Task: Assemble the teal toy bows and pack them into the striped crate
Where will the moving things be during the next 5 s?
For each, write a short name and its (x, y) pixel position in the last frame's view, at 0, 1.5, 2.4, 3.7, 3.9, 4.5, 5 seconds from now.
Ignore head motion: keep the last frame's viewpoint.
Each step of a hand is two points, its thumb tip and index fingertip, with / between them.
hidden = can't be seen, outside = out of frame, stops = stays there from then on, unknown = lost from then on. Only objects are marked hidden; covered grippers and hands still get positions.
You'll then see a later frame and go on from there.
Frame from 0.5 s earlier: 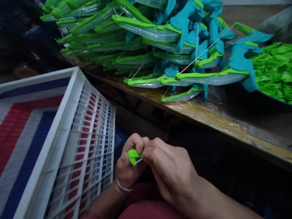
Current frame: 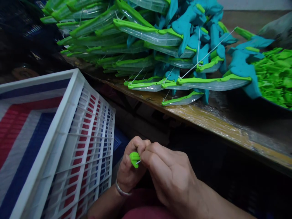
teal and green toy bow: (135, 159) (213, 198) (201, 190) (238, 195) (236, 195) (234, 195) (241, 197)
white bowstring: (139, 162) (177, 145) (268, 189) (252, 184) (253, 183) (249, 181) (255, 184)
left hand: (128, 156)/(140, 157) (153, 135)/(155, 135) (159, 135)/(159, 140) (162, 136)/(157, 142) (159, 137)/(157, 142) (160, 137)/(157, 142) (163, 139)/(159, 144)
right hand: (146, 163)/(142, 170) (185, 116)/(179, 122) (159, 133)/(164, 137) (165, 138)/(161, 140) (165, 143)/(160, 140) (165, 141)/(161, 144) (163, 138)/(164, 145)

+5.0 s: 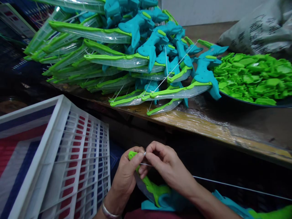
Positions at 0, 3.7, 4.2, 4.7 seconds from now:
right hand: (144, 152)/(147, 158) (189, 173)/(186, 172) (258, 89)/(258, 91) (258, 85)/(259, 86)

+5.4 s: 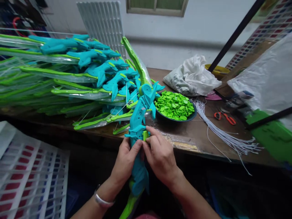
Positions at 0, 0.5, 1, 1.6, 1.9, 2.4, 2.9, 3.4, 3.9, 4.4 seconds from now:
teal and green toy bow: (137, 134) (134, 142) (140, 145) (140, 150) (143, 155) (141, 158) (136, 146) (130, 134) (121, 125) (130, 150)
green plastic cap: (145, 136) (139, 142) (144, 145) (146, 150) (148, 157) (145, 160) hidden hidden hidden hidden
green plastic cap: hidden hidden hidden hidden hidden hidden hidden hidden (181, 105) (133, 157)
left hand: (142, 139)/(140, 139) (140, 142)/(139, 145) (143, 146)/(144, 149) (146, 151)/(146, 157) (145, 158)/(144, 162) (144, 161)/(140, 170) unknown
right hand: (145, 140)/(145, 144) (143, 151)/(137, 146) (145, 151)/(146, 146) (154, 162)/(145, 152) (146, 160)/(148, 144) (143, 167)/(144, 155) (182, 106)/(184, 106) (182, 107)/(181, 107) (178, 103)/(178, 103) (139, 155)/(140, 152)

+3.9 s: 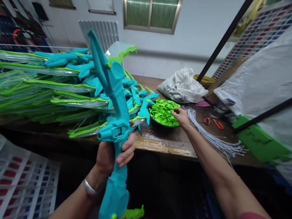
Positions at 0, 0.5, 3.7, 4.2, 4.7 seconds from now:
teal and green toy bow: (118, 132) (126, 155) (156, 162) (157, 160) (158, 159)
white bowstring: hidden hidden (201, 140) (201, 140) (197, 143)
green plastic cap: (173, 112) (128, 161) (157, 166) (156, 162) (156, 158)
left hand: (124, 130)/(134, 124) (131, 144)/(134, 152) unknown
right hand: (171, 110)/(171, 111) (134, 159)/(135, 156) (156, 177)/(167, 181) (208, 152)/(205, 152) (196, 148)/(195, 155)

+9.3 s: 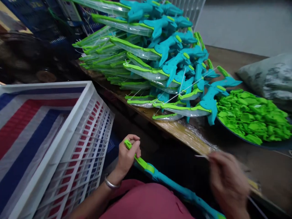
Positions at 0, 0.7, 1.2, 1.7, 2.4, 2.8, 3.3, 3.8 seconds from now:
teal and green toy bow: (187, 193) (141, 157) (142, 158) (142, 158) (177, 186) (182, 181) (167, 180) (156, 175)
white bowstring: hidden (129, 174) (128, 174) (129, 174) (126, 167) (184, 171) (153, 149) (153, 156)
left hand: (139, 141)/(137, 141) (134, 175)/(135, 175) (137, 176)/(134, 173) (136, 176)/(134, 173) (143, 162)/(140, 159) (148, 159)/(143, 147) (142, 148)/(142, 136) (144, 147)/(144, 155)

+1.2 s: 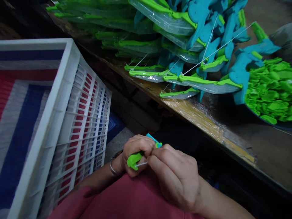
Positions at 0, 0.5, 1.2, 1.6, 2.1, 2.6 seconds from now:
teal and green toy bow: (155, 144) (156, 144) (198, 173) (204, 167) (184, 164) (173, 161)
white bowstring: (142, 164) (143, 163) (138, 155) (217, 162) (182, 140) (170, 141)
left hand: (152, 165)/(147, 159) (152, 166)/(147, 160) (156, 146)/(151, 142) (159, 143)/(153, 130) (152, 131)/(151, 117) (157, 131)/(155, 139)
right hand: (153, 167)/(145, 168) (155, 164)/(148, 166) (152, 160)/(143, 152) (153, 144)/(147, 135) (210, 128)/(210, 133) (182, 130)/(179, 133)

